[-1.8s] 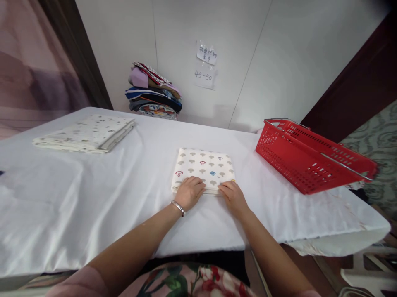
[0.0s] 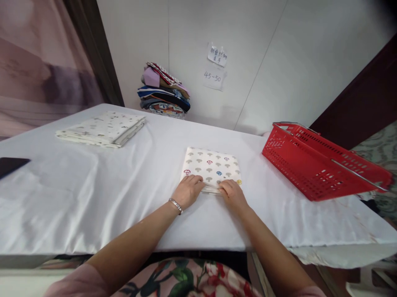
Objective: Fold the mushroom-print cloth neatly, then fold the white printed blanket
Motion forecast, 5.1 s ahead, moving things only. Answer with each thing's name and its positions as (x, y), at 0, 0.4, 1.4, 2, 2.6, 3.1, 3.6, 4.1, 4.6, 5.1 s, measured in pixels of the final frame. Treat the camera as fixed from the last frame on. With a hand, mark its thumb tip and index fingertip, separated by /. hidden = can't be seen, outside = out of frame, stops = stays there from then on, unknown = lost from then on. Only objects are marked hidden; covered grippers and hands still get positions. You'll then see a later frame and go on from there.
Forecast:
left hand: (200, 186)/(205, 187) (203, 185)/(203, 189) (202, 185)/(203, 188) (190, 185)/(193, 185) (182, 187)/(189, 182) (206, 187)/(204, 190) (205, 188)/(203, 192) (206, 191)/(204, 193) stops
right hand: (221, 188)/(218, 188) (221, 188)/(218, 189) (213, 187)/(211, 186) (214, 189)/(211, 188) (214, 190)/(211, 187) (220, 192)/(213, 188) (226, 171)/(229, 164) (196, 161)/(196, 154) (188, 157)/(188, 150) (205, 156)/(211, 156)

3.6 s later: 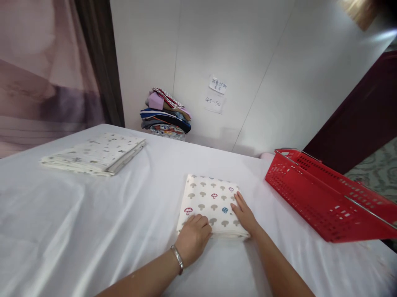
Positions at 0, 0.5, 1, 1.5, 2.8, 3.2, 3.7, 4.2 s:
folded mushroom-print cloth: (215, 204) (212, 206) (210, 204) (215, 208) (223, 209) stops
left hand: (210, 231)/(208, 236) (211, 235)/(209, 237) (211, 236)/(209, 236) (210, 234)/(207, 235) (195, 213)/(196, 215) (198, 219)/(198, 223) (199, 221)/(201, 225) (199, 221)/(200, 227)
right hand: (232, 204)/(234, 194) (199, 193)/(199, 183) (190, 187)/(190, 177) (209, 185)/(214, 183) (216, 212)/(211, 213) (201, 213)/(201, 216) stops

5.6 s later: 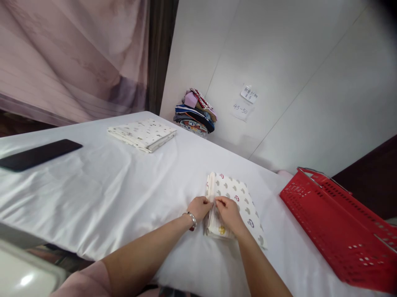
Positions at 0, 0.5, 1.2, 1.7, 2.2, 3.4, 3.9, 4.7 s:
right hand: (218, 201)/(213, 201) (212, 189)/(213, 193) (216, 193)/(214, 192) (215, 191)/(213, 192) (217, 186)/(213, 187) (215, 189)/(213, 180) (213, 210)/(212, 197) (208, 236)/(208, 214)

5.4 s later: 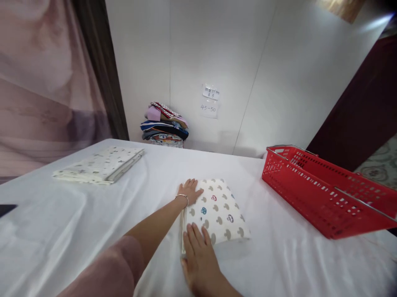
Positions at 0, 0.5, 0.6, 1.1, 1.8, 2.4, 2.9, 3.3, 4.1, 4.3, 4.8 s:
folded mushroom-print cloth: (213, 210) (212, 210) (212, 210) (223, 203) (224, 198) (222, 200) (219, 197) (217, 196) (215, 199) stops
left hand: (202, 189)/(197, 180) (202, 188)/(197, 180) (202, 189)/(197, 180) (203, 190)/(198, 188) (210, 189)/(204, 180) (210, 178)/(201, 181) unknown
right hand: (182, 259)/(183, 232) (232, 210)/(233, 198) (233, 205)/(237, 198) (239, 190)/(238, 179) (212, 221)/(212, 204) (213, 223)/(212, 205) (214, 227)/(211, 210) (219, 218)/(214, 217) (240, 198)/(240, 191) (242, 197)/(239, 188) (237, 201)/(233, 194)

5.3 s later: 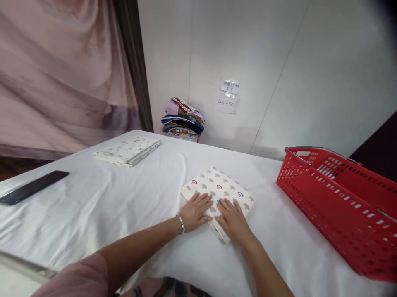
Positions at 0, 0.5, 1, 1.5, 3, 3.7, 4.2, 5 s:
left hand: (211, 219)/(214, 203) (183, 194)/(191, 189) (183, 191)/(188, 189) (182, 190)/(186, 189) (191, 196)/(197, 195) (193, 192)/(192, 196) (194, 186)/(191, 182) (198, 193)/(198, 180)
right hand: (217, 217)/(215, 205) (215, 220)/(211, 216) (215, 224)/(213, 222) (215, 224)/(214, 223) (215, 225)/(215, 224) (215, 224)/(213, 222) (214, 224)/(214, 224) (228, 210)/(227, 202)

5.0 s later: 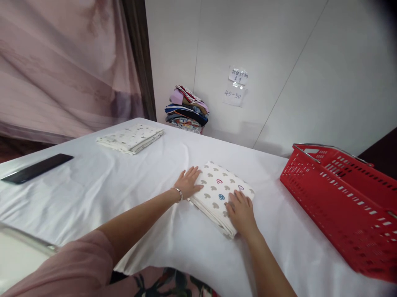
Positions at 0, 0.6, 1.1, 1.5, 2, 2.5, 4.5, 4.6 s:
folded mushroom-print cloth: (220, 194) (218, 194) (217, 193) (208, 189) (198, 184) (194, 183) (199, 184) (197, 185)
left hand: (200, 184)/(200, 172) (210, 181)/(207, 168) (203, 174)/(197, 166) unknown
right hand: (230, 203)/(229, 195) (228, 204)/(228, 195) (238, 197)/(244, 188) (228, 200)/(233, 186) (236, 198)/(238, 190) (204, 187)/(208, 176) (180, 170)/(184, 164) (184, 170)/(188, 163)

